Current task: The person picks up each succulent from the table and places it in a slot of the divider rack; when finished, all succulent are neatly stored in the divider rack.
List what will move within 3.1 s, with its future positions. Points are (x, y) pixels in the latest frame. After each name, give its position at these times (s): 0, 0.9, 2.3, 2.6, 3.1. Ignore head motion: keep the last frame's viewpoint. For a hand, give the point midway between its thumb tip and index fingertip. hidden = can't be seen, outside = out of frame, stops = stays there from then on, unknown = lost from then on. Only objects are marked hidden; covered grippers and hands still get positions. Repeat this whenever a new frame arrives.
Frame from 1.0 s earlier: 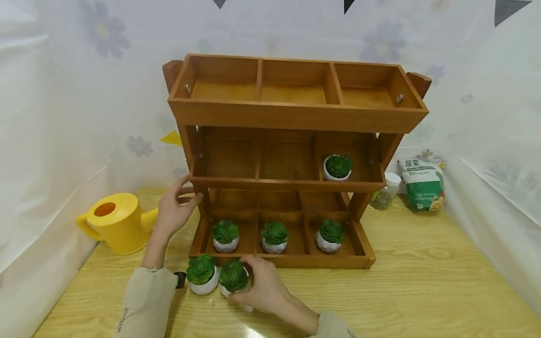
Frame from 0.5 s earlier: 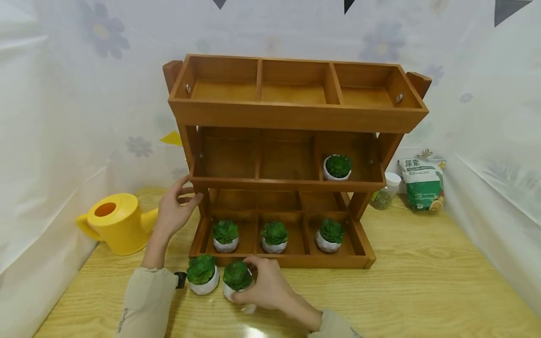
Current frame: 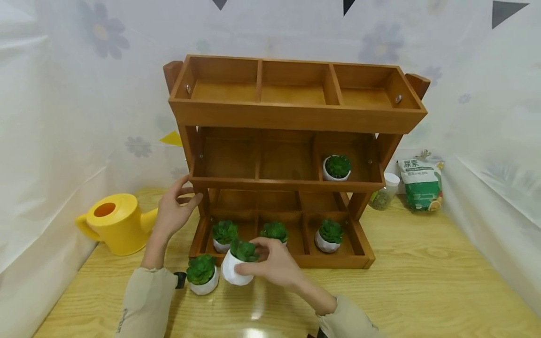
succulent in white pot: (240, 263) (259, 188) (274, 150) (273, 150) (277, 152)
right hand: (243, 258) (263, 183) (278, 141) (276, 145) (279, 152)

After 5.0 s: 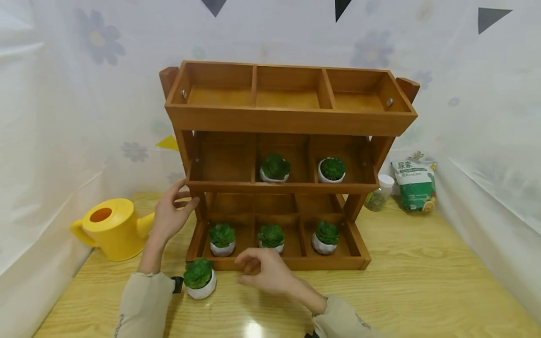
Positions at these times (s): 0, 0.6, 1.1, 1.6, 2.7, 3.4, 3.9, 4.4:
succulent in white pot: (200, 279) (200, 279) (200, 279) (199, 279) (206, 286) (207, 270) (215, 224) (214, 188)
right hand: (238, 272) (217, 289) (207, 281) (204, 281) (210, 286) (217, 260) (223, 221) (223, 186)

